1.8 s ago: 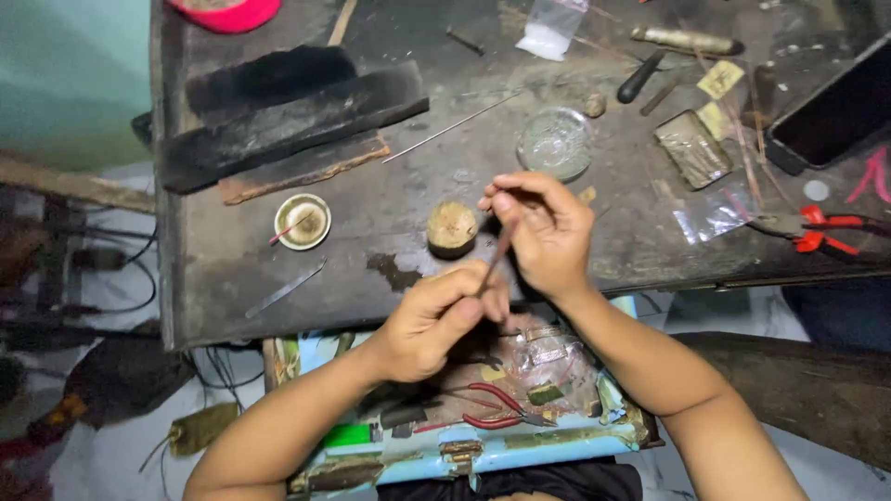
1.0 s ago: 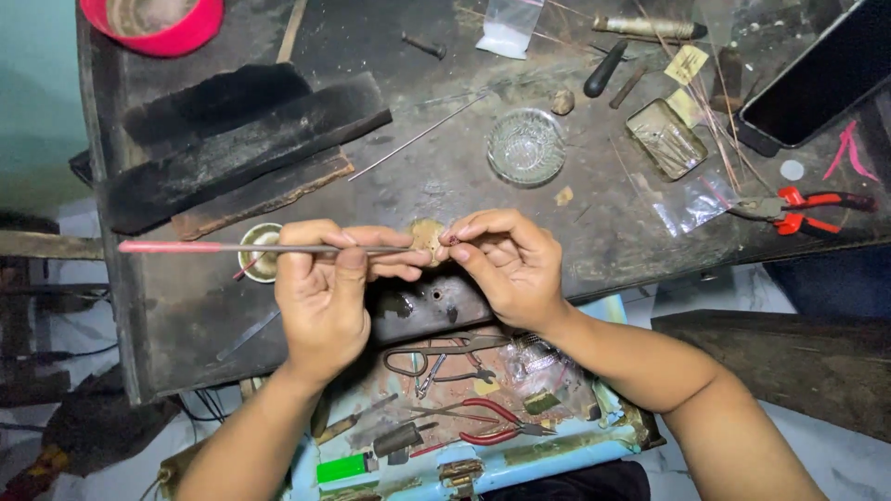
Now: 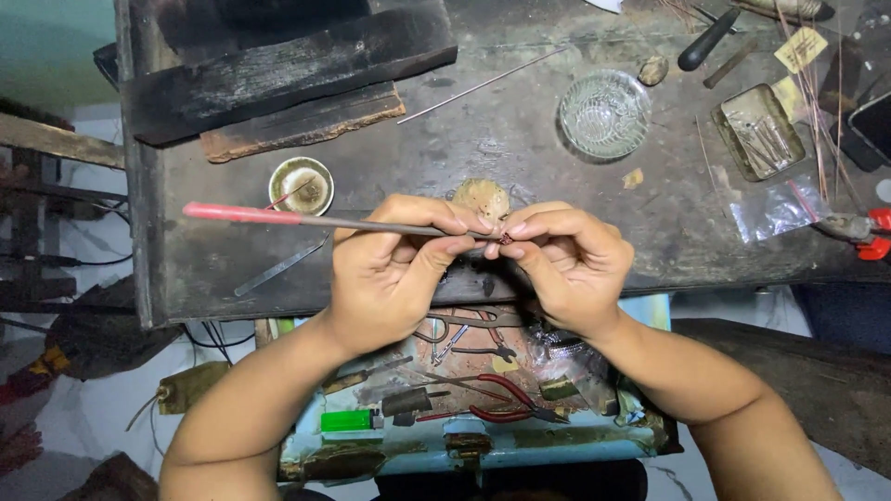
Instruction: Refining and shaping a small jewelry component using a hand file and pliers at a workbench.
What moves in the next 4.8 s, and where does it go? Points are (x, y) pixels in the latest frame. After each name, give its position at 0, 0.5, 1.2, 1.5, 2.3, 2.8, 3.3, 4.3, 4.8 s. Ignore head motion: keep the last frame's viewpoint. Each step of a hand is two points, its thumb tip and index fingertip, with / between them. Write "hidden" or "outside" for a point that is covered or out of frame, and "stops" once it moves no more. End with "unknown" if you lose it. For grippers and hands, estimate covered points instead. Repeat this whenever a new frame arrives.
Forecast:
red-handled needle file: (341, 223) (352, 232) (356, 230) (356, 260) (354, 219) (363, 201) (361, 223) (362, 231) (356, 219)
small copper jewelry component: (504, 238) (506, 239) (508, 252) (510, 256) (504, 248) (505, 253) (507, 257) (512, 255) (507, 250)
left hand: (466, 233)/(460, 229) (463, 231)/(467, 229) (472, 241)/(475, 242) (478, 249)/(479, 257) (466, 238)/(470, 239) (472, 236)/(478, 234) (469, 240)/(477, 249) (462, 249)/(477, 240) (467, 243)/(473, 232)
right hand: (509, 241)/(520, 234) (503, 237)/(513, 240) (502, 244)/(517, 254) (504, 246)/(519, 258) (502, 247)/(514, 250) (503, 251)/(516, 249) (507, 255)/(519, 253) (516, 250)/(528, 251) (516, 249)/(523, 246)

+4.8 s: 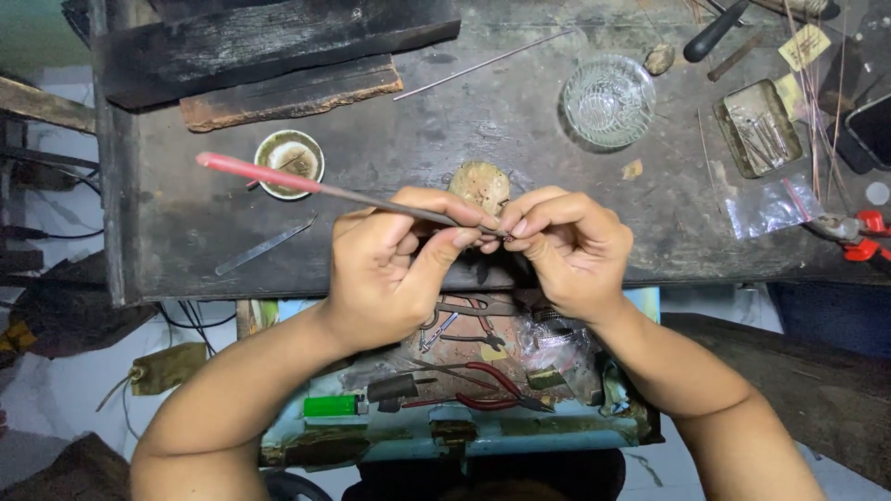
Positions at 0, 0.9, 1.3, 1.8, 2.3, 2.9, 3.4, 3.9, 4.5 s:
red-handled needle file: (352, 196) (364, 190) (360, 219) (361, 162) (363, 161) (356, 187) (365, 164) (364, 178) (359, 167)
left hand: (469, 227)/(475, 215) (461, 230)/(479, 232) (464, 237)/(485, 236) (465, 223)/(469, 205) (469, 225)/(472, 214) (468, 230)/(473, 222) (471, 223)/(471, 211) (471, 228)/(476, 223) (465, 220)/(468, 211)

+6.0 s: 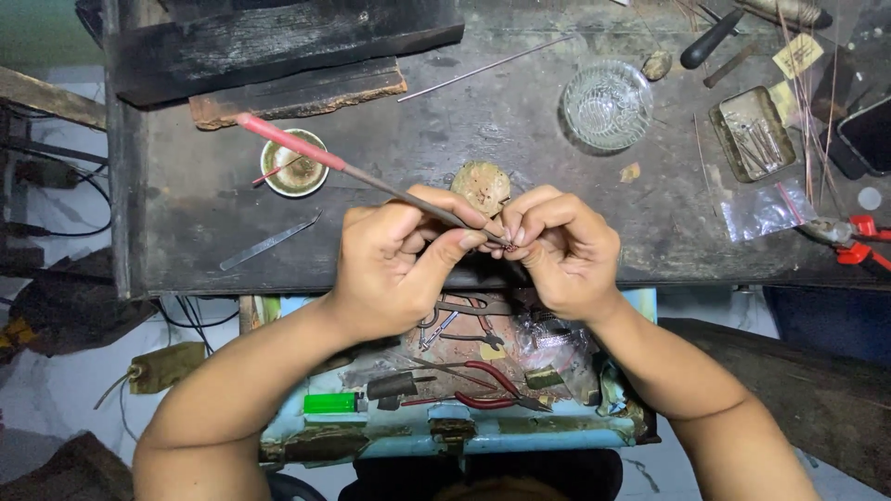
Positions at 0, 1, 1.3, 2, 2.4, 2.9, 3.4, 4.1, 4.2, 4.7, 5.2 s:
red-handled needle file: (373, 181) (366, 193) (362, 188) (373, 174) (373, 180) (366, 160) (388, 145) (383, 161) (382, 163) (378, 156) (394, 144)

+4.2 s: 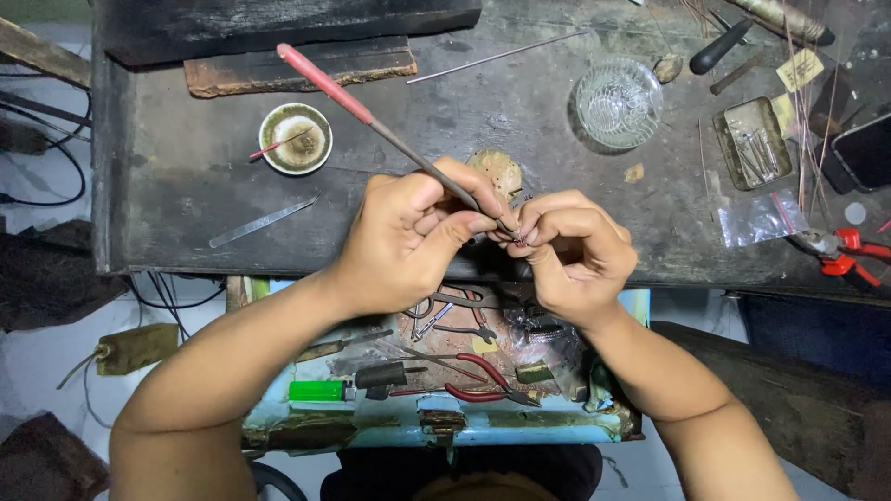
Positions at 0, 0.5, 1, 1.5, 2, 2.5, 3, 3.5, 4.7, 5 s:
red-handled needle file: (397, 143) (394, 135) (411, 124) (403, 134) (385, 129) (395, 126) (406, 122) (407, 118) (402, 139) (372, 111)
left hand: (488, 214)/(494, 214) (485, 213)/(479, 214) (483, 211)/(480, 218) (484, 213)/(463, 231) (481, 202)/(483, 191) (485, 209)/(487, 191) (485, 213)/(492, 200) (483, 209)/(489, 198) (490, 216)/(488, 228) (472, 189)/(472, 167)
right hand: (519, 229)/(535, 240) (516, 238)/(537, 232) (513, 235)/(524, 237) (513, 230)/(526, 236) (496, 236)/(527, 231) (503, 229)/(528, 235) (501, 232)/(522, 239) (494, 235)/(518, 236) (517, 236)/(528, 235) (510, 236)/(556, 228)

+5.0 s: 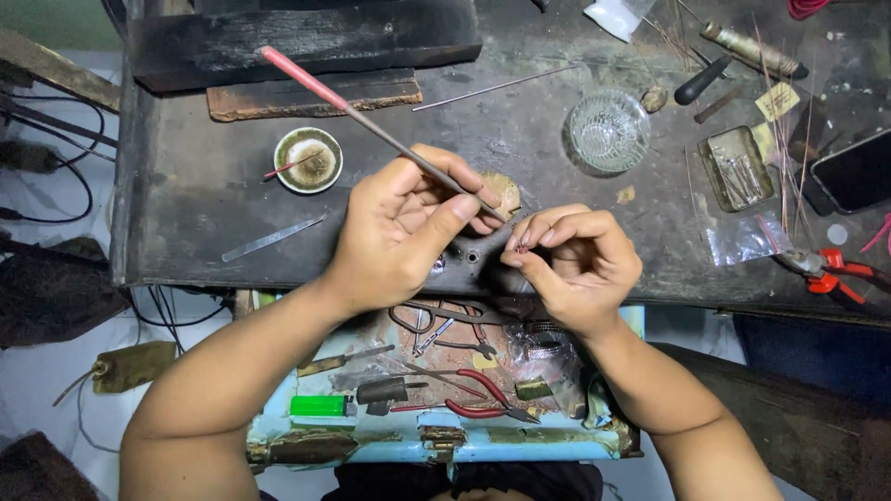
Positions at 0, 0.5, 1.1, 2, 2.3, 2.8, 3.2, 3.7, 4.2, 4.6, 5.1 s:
red-handled needle file: (384, 135) (401, 150) (398, 173) (419, 162) (413, 171) (410, 170) (408, 174) (405, 187) (420, 359) (502, 418) (478, 360)
small copper jewelry component: (522, 249) (519, 250) (524, 253) (523, 263) (524, 266) (525, 265) (520, 267) (514, 263) (543, 260) stops
left hand: (474, 206)/(474, 186) (484, 219)/(486, 202) (488, 236)/(494, 219) (496, 240)/(499, 225) (494, 242)/(492, 241) (493, 242)/(495, 230) (492, 245)/(459, 261) (490, 240)/(502, 246) (466, 342)/(488, 340) (431, 385)/(442, 383) (437, 366)/(435, 360)
right hand: (509, 252)/(553, 244) (505, 253)/(553, 249) (512, 252)/(537, 254) (517, 242)/(537, 264) (516, 245)/(538, 266) (518, 255)/(544, 261) (520, 249)/(532, 266) (515, 252)/(526, 262) (552, 260)/(560, 255) (560, 267)/(554, 258) (554, 263)/(569, 250)

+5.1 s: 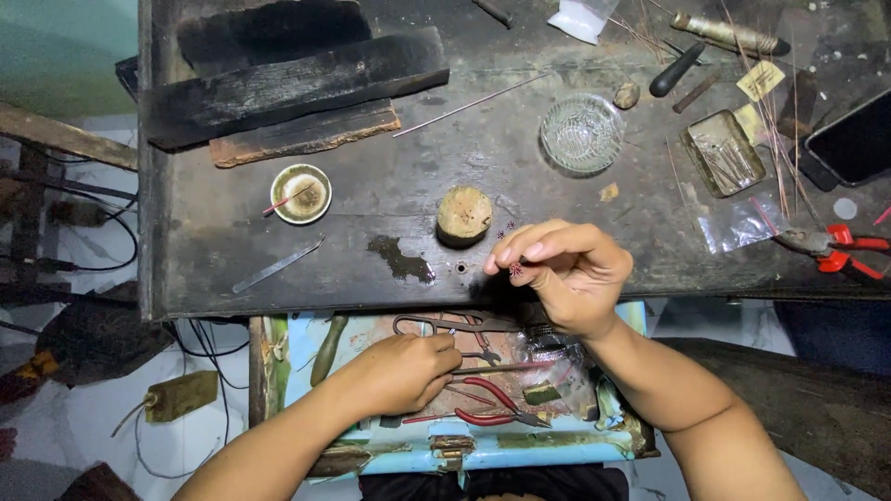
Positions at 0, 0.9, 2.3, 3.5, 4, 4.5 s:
red-handled needle file: (483, 369) (397, 345) (440, 314) (439, 319) (460, 394) (450, 406)
small copper jewelry component: (515, 269) hidden (537, 253) (530, 252) (519, 283) (498, 312)
left hand: (443, 377)/(441, 372) (444, 336)/(449, 333) (446, 327)/(452, 326) (442, 326)/(446, 325) (428, 405)/(418, 397) (410, 346)/(427, 325)
right hand: (520, 271)/(532, 256) (519, 248)/(530, 245) (545, 259)/(554, 248) (538, 254)/(534, 246) (516, 284)/(536, 266) (488, 318)/(506, 299)

